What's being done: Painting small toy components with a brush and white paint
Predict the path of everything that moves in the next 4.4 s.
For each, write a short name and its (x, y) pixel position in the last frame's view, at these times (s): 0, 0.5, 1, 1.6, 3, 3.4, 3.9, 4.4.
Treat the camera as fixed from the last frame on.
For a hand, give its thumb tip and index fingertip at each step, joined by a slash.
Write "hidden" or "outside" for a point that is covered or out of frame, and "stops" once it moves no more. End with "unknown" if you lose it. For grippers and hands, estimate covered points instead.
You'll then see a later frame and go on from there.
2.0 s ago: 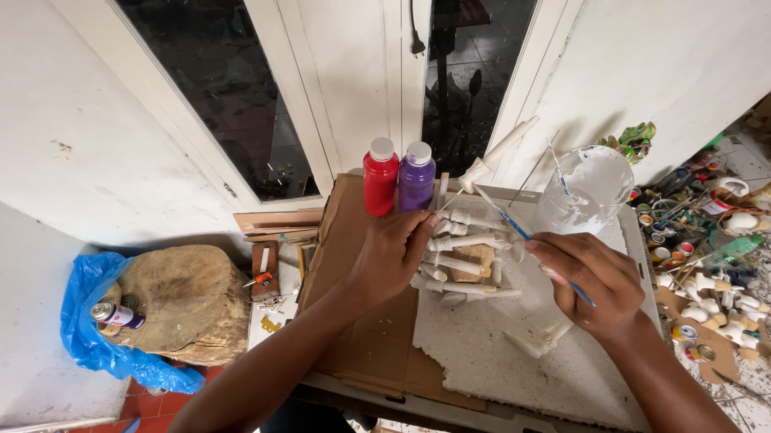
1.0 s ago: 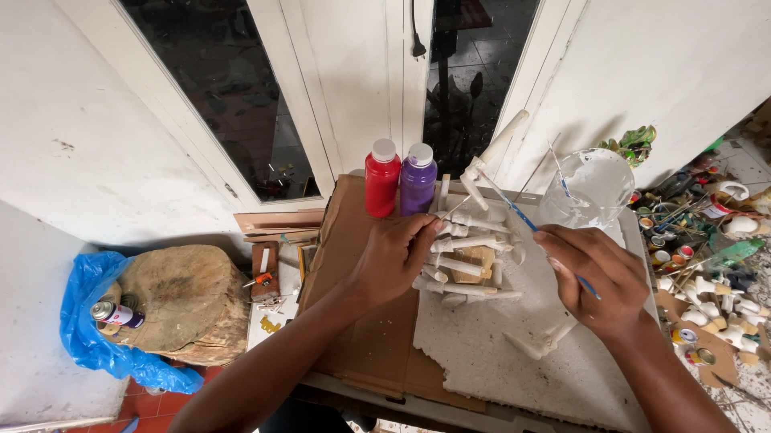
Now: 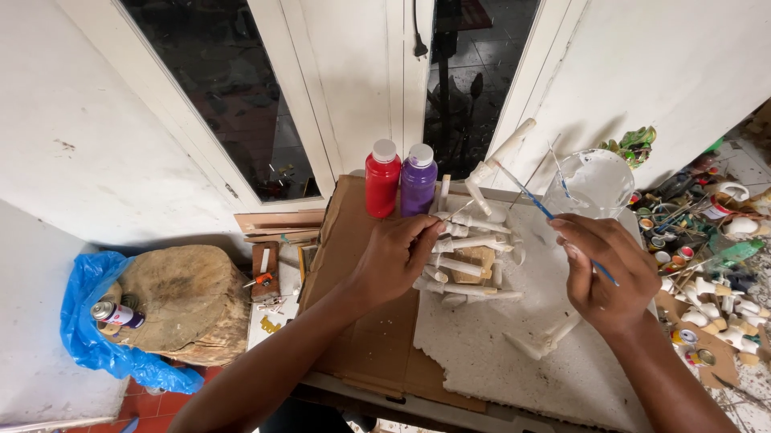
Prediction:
white L-shaped toy limb on a thin stick: (494, 161) (506, 165) (512, 180) (509, 178) (510, 178) (508, 177) (507, 175) (502, 170)
thin blue paintbrush: (557, 223) (656, 200) (657, 209) (591, 235) (584, 237) (571, 242) (580, 236) (577, 220)
right hand: (579, 243)/(559, 227) (677, 204)/(650, 205) (680, 218)/(655, 218) (612, 256)/(593, 239) (604, 255)/(583, 247) (588, 262)/(571, 243) (597, 256)/(578, 241) (604, 240)/(580, 226)

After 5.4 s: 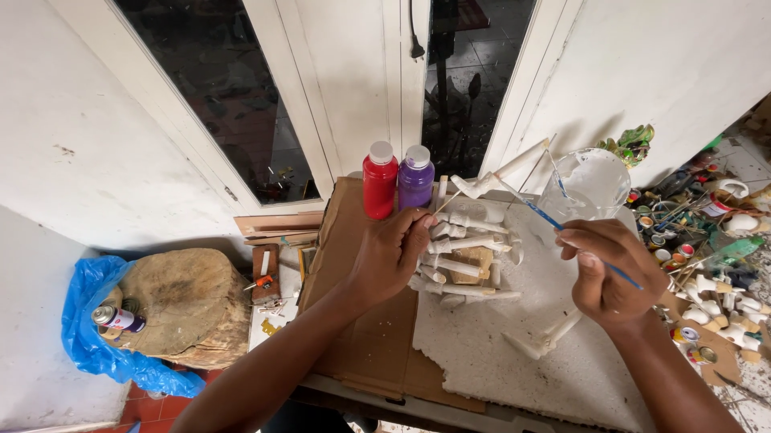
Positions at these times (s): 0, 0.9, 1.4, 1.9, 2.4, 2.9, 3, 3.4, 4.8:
thin blue paintbrush: (566, 232) (563, 228) (588, 215) (631, 197) (623, 197) (560, 230) (549, 236) (555, 235) (568, 240)
right hand: (588, 251)/(565, 234) (585, 251)/(566, 231) (610, 230)/(591, 221) (653, 194)/(642, 200) (643, 197)/(629, 193) (577, 252)/(561, 235) (566, 256)/(551, 238) (573, 253)/(555, 239) (583, 253)/(564, 237)

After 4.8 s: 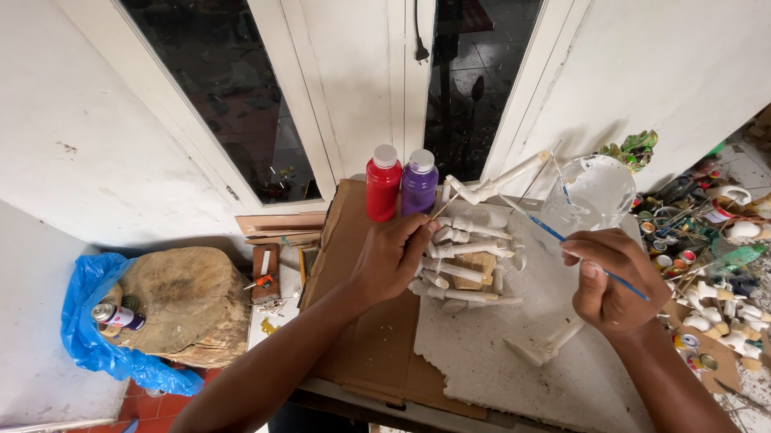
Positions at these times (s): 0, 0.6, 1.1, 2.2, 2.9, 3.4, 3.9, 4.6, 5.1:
white L-shaped toy limb on a thin stick: (499, 182) (499, 181) (500, 182) (500, 186) (497, 178) (492, 174) (494, 174) (491, 173) (487, 170)
thin blue paintbrush: (573, 247) (566, 245) (567, 247) (559, 254) (564, 254) (552, 243) (564, 239) (576, 217) (572, 217)
left hand: (429, 228)/(437, 231) (431, 229)/(434, 237) (432, 228)/(427, 243) (435, 230)/(427, 247) (432, 229)/(429, 245) (433, 228)/(436, 236) (433, 230)/(444, 232) stops
right hand: (589, 260)/(569, 244) (583, 260)/(564, 243) (583, 267)/(567, 249) (571, 271)/(554, 253) (575, 273)/(559, 253) (566, 260)/(550, 244) (583, 258)/(563, 242) (597, 235)/(582, 223) (592, 238)/(577, 225)

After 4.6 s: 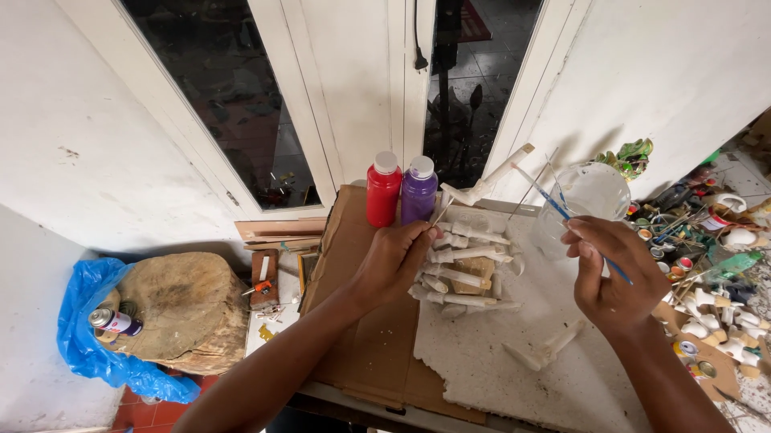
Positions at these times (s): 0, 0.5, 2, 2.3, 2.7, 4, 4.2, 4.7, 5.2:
white L-shaped toy limb on a thin stick: (489, 179) (485, 176) (492, 188) (491, 188) (491, 186) (494, 180) (498, 181) (499, 187) (508, 190)
thin blue paintbrush: (572, 223) (568, 222) (589, 219) (581, 225) (579, 222) (625, 210) (605, 214) (646, 251) (567, 251)
right hand: (593, 240)/(578, 228) (588, 242)/(573, 230) (609, 232)/(590, 221) (596, 234)/(576, 226) (602, 236)/(580, 223) (643, 204)/(641, 219) (614, 200)/(621, 222) (668, 275)/(648, 249) (586, 273)/(569, 255)

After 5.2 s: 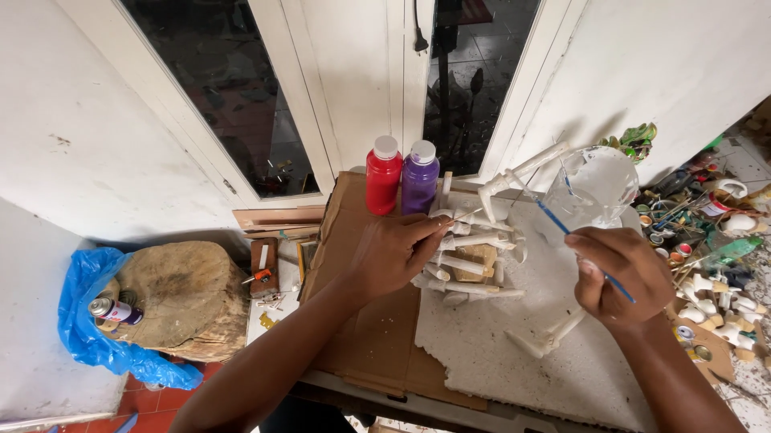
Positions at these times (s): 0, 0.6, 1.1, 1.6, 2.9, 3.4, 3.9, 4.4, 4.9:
thin blue paintbrush: (572, 237) (606, 237) (622, 218) (589, 226) (579, 227) (589, 224) (588, 225) (577, 243) (576, 235)
left hand: (441, 232)/(452, 221) (441, 231)/(450, 219) (441, 231)/(450, 219) (440, 231)/(451, 221) (431, 225)/(441, 209) stops
right hand: (592, 259)/(575, 241) (627, 246)/(604, 241) (645, 242)/(630, 225) (609, 240)/(588, 233) (597, 240)/(578, 233) (609, 234)/(590, 229) (611, 241)/(590, 228) (597, 262)/(575, 242) (595, 247)/(574, 233)

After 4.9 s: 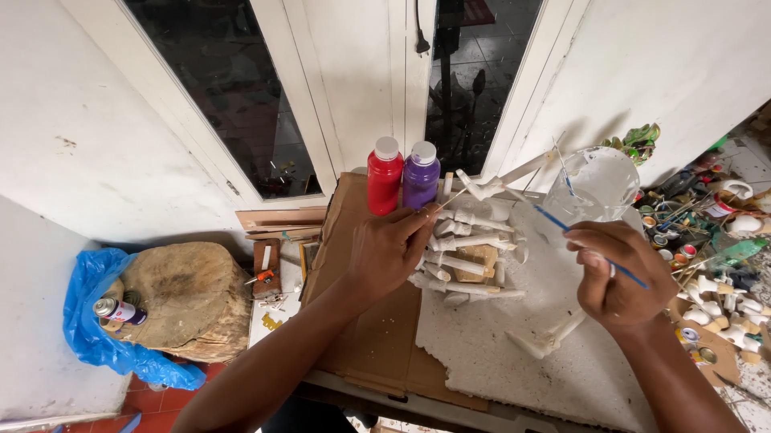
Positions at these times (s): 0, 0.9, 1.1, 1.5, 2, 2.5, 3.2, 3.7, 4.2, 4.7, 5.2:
thin blue paintbrush: (576, 236) (564, 236) (571, 238) (552, 241) (557, 248) (544, 242) (555, 238) (553, 240) (565, 240) (558, 245) (624, 178)
left hand: (430, 222)/(439, 209) (435, 225)/(444, 213) (433, 225)/(444, 213) (436, 224)/(444, 212) (431, 222)/(440, 210) (430, 221)/(438, 207) (432, 223)/(441, 211) (432, 223)/(441, 222) (433, 222)/(433, 234) (434, 224)/(436, 233) (430, 222)/(438, 223)
right hand: (595, 248)/(574, 234) (580, 244)/(559, 237) (592, 249)/(569, 240) (565, 257)/(548, 244) (570, 264)/(549, 251) (560, 260)/(542, 246) (569, 253)/(550, 240) (567, 253)/(550, 242) (582, 260)/(565, 243) (573, 267)/(558, 245) (630, 192)/(632, 180)

